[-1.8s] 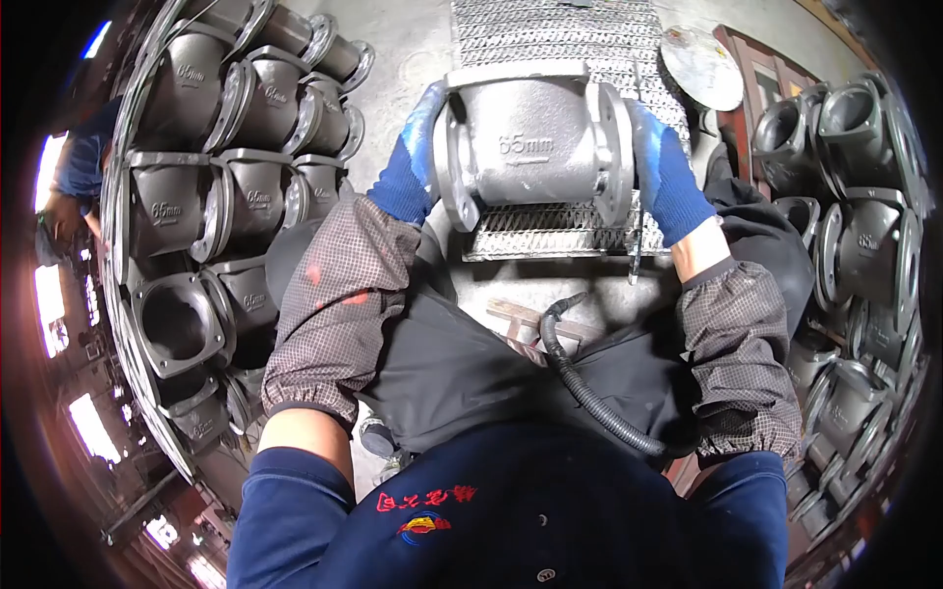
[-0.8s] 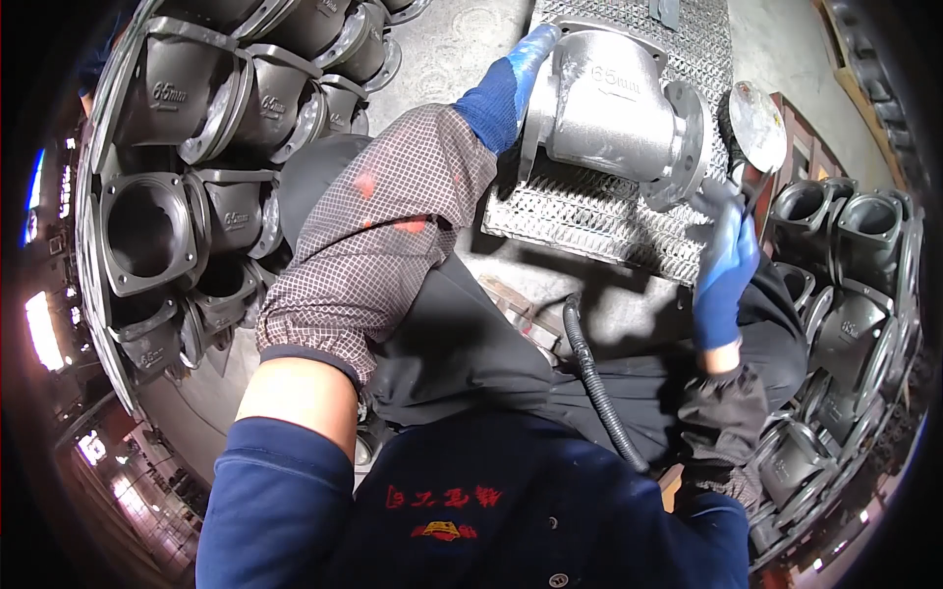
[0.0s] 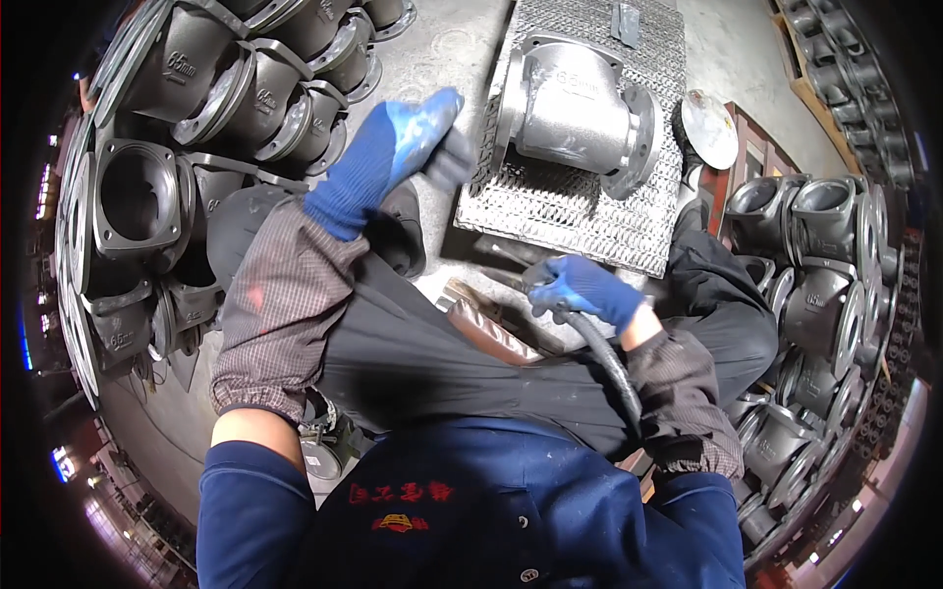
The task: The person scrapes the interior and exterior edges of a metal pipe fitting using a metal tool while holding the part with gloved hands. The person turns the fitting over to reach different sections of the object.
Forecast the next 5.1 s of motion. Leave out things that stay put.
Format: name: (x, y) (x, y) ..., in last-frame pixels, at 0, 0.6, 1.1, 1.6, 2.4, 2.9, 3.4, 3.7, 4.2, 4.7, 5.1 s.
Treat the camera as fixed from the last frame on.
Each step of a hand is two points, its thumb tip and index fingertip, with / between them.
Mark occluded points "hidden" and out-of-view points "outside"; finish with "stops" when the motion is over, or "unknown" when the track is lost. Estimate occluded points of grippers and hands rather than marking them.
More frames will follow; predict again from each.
pencil grinder with ribbed hose: (557, 292) (539, 231) (538, 221) (514, 217) (501, 195) (509, 187) (503, 195) (499, 197) (501, 213) (498, 221) (496, 210)
flat metal scraper blade with taped handle: (542, 271) (585, 243) (550, 245) (518, 254) (493, 246) (502, 232) (502, 231) (500, 234) (506, 242) (508, 247) (496, 245)
left hand: (462, 92)/(467, 154) (529, 135)/(552, 157) (560, 157)/(580, 179) (529, 165)/(528, 201) (515, 128)/(497, 161) (525, 129)/(509, 149) (521, 141)/(500, 155) (521, 144)/(502, 158) (517, 159)/(495, 176) (518, 166)/(494, 187) (522, 155)/(497, 180)
right hand: (535, 299)/(528, 282) (540, 255)/(537, 216) (542, 205)/(511, 243) (532, 192)/(494, 215) (527, 150)/(489, 156) (538, 135)/(497, 148) (535, 144)/(497, 147) (532, 154)/(496, 157) (530, 168)/(494, 171) (527, 178)/(481, 200) (528, 166)/(479, 181)

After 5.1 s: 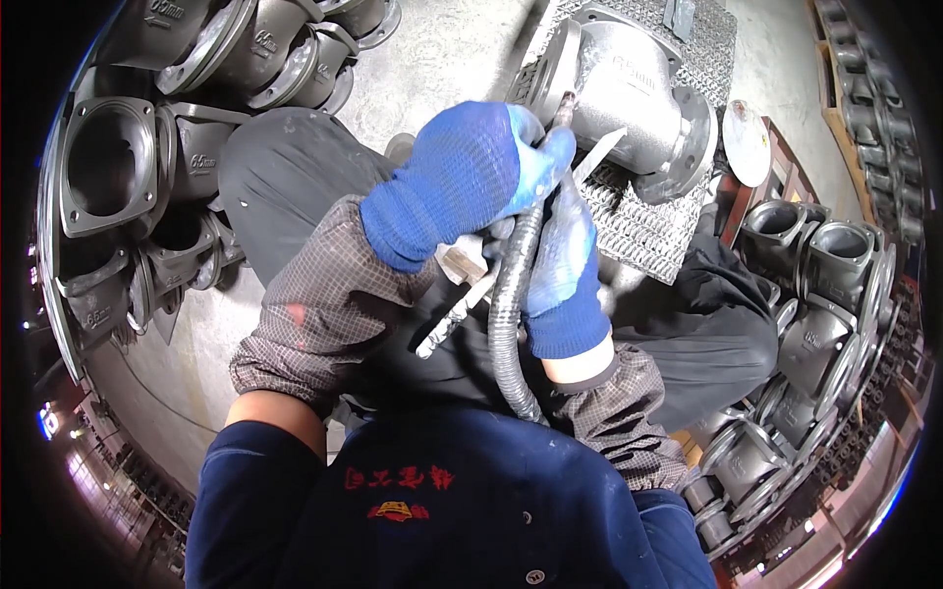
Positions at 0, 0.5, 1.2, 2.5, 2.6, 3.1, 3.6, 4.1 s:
pencil grinder with ribbed hose: (533, 209) (552, 203) (547, 216) (530, 203) (531, 203) (543, 189) (547, 185) (549, 205)
flat metal scraper blade with taped handle: (522, 241) (549, 241) (549, 260) (522, 244) (519, 249) (504, 250) (505, 253) (531, 262)
left hand: (568, 147)/(531, 167) (579, 140)/(546, 176) (565, 145)/(545, 174) (544, 159)/(543, 159) (546, 145)/(544, 160) (549, 147)/(570, 126) (549, 139)/(567, 133) (536, 142)/(559, 162)
right hand: (571, 159)/(512, 166) (575, 165)/(535, 155) (550, 198)/(532, 202) (553, 165)/(512, 186) (558, 163)/(511, 183) (571, 136)/(507, 132) (582, 136)/(513, 127) (577, 159)/(501, 170)

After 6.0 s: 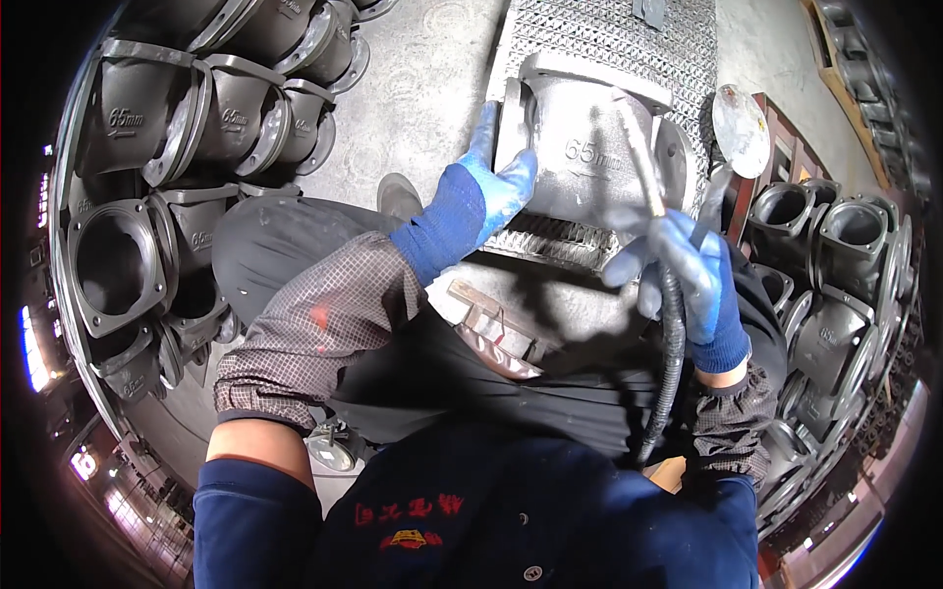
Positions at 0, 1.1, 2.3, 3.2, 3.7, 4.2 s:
silver flanged pipe fitting: (592, 147) (595, 128) (586, 123) (594, 126) (591, 127) (599, 131)
pencil grinder with ribbed hose: (662, 236) (736, 242) (623, 275) (637, 272) (688, 210) (549, 269)
flat metal scraper blade with taped handle: (693, 250) (742, 261) (634, 280) (657, 284) (700, 205) (579, 266)
left hand: (520, 158)/(492, 106) (527, 80)/(523, 71) (491, 60)/(502, 60) (509, 63)/(535, 64) (512, 57)/(537, 60) (522, 57)/(547, 63)
right hand: (667, 222)/(626, 227) (748, 211)/(716, 199) (624, 248)/(603, 242) (636, 253)/(617, 246) (706, 161)/(698, 155) (548, 253)/(540, 216)

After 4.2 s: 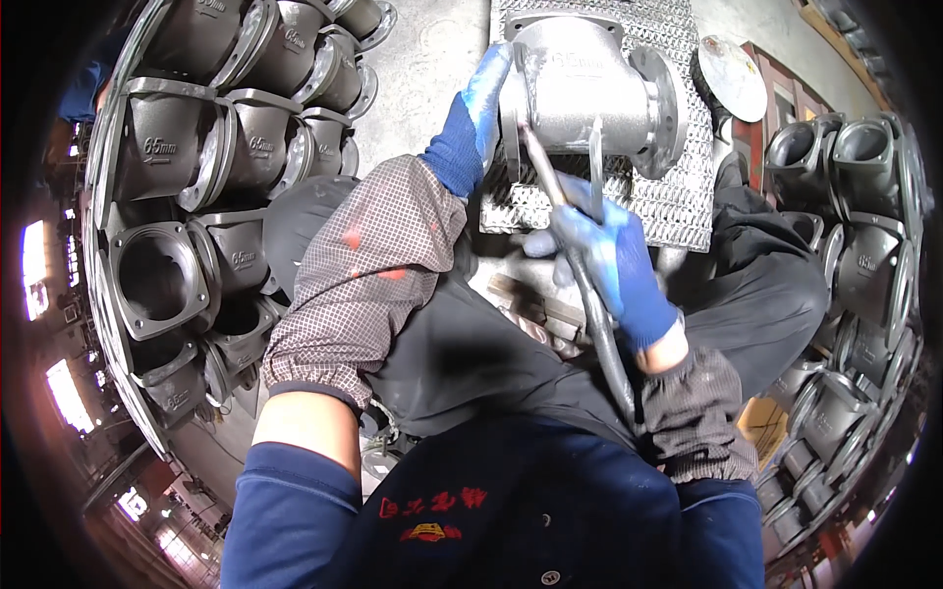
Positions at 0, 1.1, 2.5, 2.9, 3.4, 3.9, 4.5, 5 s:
silver flanged pipe fitting: (589, 97) (581, 101) (534, 106) (538, 107) (554, 113) (548, 113) (561, 116) (546, 116)
pencil grinder with ribbed hose: (569, 228) (676, 167) (745, 198) (743, 195) (553, 244) (513, 228) (520, 237) (534, 233)
flat metal scraper blade with taped handle: (597, 221) (690, 147) (769, 195) (768, 184) (587, 233) (542, 217) (548, 223) (563, 221)
left hand: (504, 46)/(531, 50) (497, 49)/(519, 47) (447, 25)/(466, 47) (433, 31)/(457, 32) (462, 30)/(490, 44) (459, 29)/(485, 47) (467, 25)/(490, 40) (451, 41)/(484, 53)
right hand: (563, 209)/(552, 183) (679, 112)/(674, 106) (751, 193)/(712, 177) (749, 196)/(721, 161) (543, 225)/(529, 196) (506, 207)/(491, 179) (516, 224)/(500, 192) (532, 215)/(505, 197)

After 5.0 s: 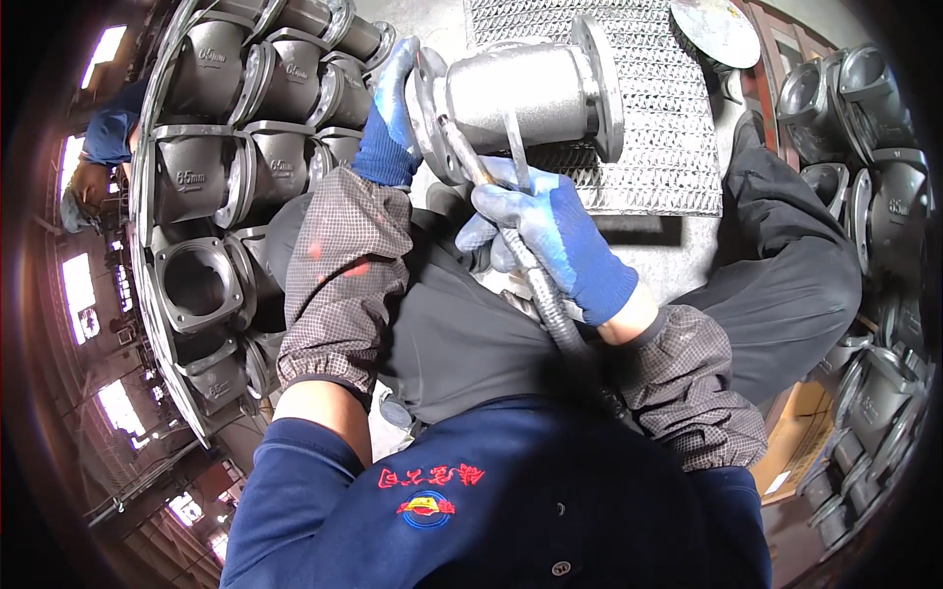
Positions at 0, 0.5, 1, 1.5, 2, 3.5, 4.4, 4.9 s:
silver flanged pipe fitting: (516, 100) (522, 101) (555, 88) (567, 85) (588, 115) (606, 107) (541, 126) (517, 97)
pencil grinder with ribbed hose: (498, 209) (484, 228) (712, 115) (673, 137) (758, 166) (793, 144) (679, 131) (637, 73)
flat metal scraper blade with taped handle: (526, 194) (509, 220) (730, 96) (676, 132) (778, 145) (812, 142) (675, 134) (644, 79)
left hand: (410, 51)/(444, 55) (411, 50)/(446, 58) (467, 28)/(478, 14) (518, 65)/(468, 30) (588, 159)/(506, 69) (609, 122)/(523, 45) (425, 47)/(457, 41) (408, 41)/(432, 35)
right hand: (488, 192)/(469, 180) (470, 225)/(466, 189) (692, 61)/(692, 53) (662, 83)/(644, 79) (744, 141)/(729, 123) (779, 120)/(761, 105) (652, 76)/(627, 84) (617, 27)/(597, 33)

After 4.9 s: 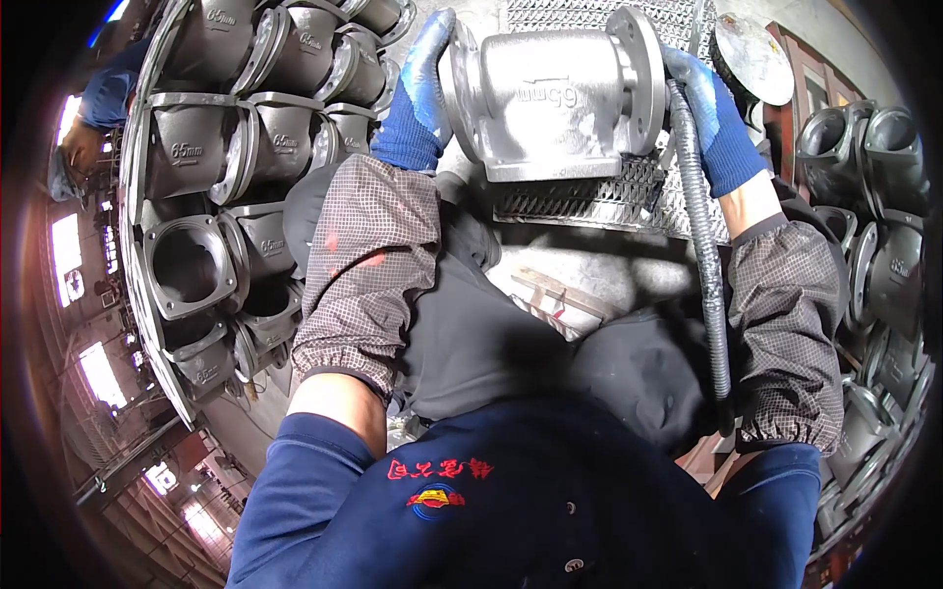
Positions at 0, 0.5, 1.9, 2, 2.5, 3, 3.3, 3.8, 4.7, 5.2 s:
silver flanged pipe fitting: (551, 100) (565, 93) (673, 164) (661, 166) (548, 159) (573, 138) (593, 107) (592, 122) (569, 124) (581, 131)
pencil grinder with ribbed hose: (676, 96) (676, 116) (766, 175) (763, 172) (664, 121) (689, 152) (693, 136) (697, 164) (769, 146) (788, 162)
flat metal scraper blade with taped handle: (682, 103) (684, 124) (768, 187) (763, 183) (683, 128) (695, 168) (695, 161) (703, 176) (794, 131) (812, 151)
left hand: (442, 23)/(468, 20) (461, 43)/(472, 38) (643, 131)/(637, 85) (557, 83)/(564, 86) (445, 90)/(489, 85) (563, 55)/(531, 31) (587, 18)/outside (613, 49)/(593, 3) (612, 25)/outside (640, 38)/(610, 6)
right hand: (666, 46)/(641, 46) (665, 67)/(644, 70) (763, 135)/(732, 125) (766, 126)/(725, 112) (639, 81)/(620, 68) (683, 112)/(667, 102) (686, 101)/(668, 101) (693, 125)/(674, 127) (752, 146)/(736, 120) (781, 159)/(759, 136)

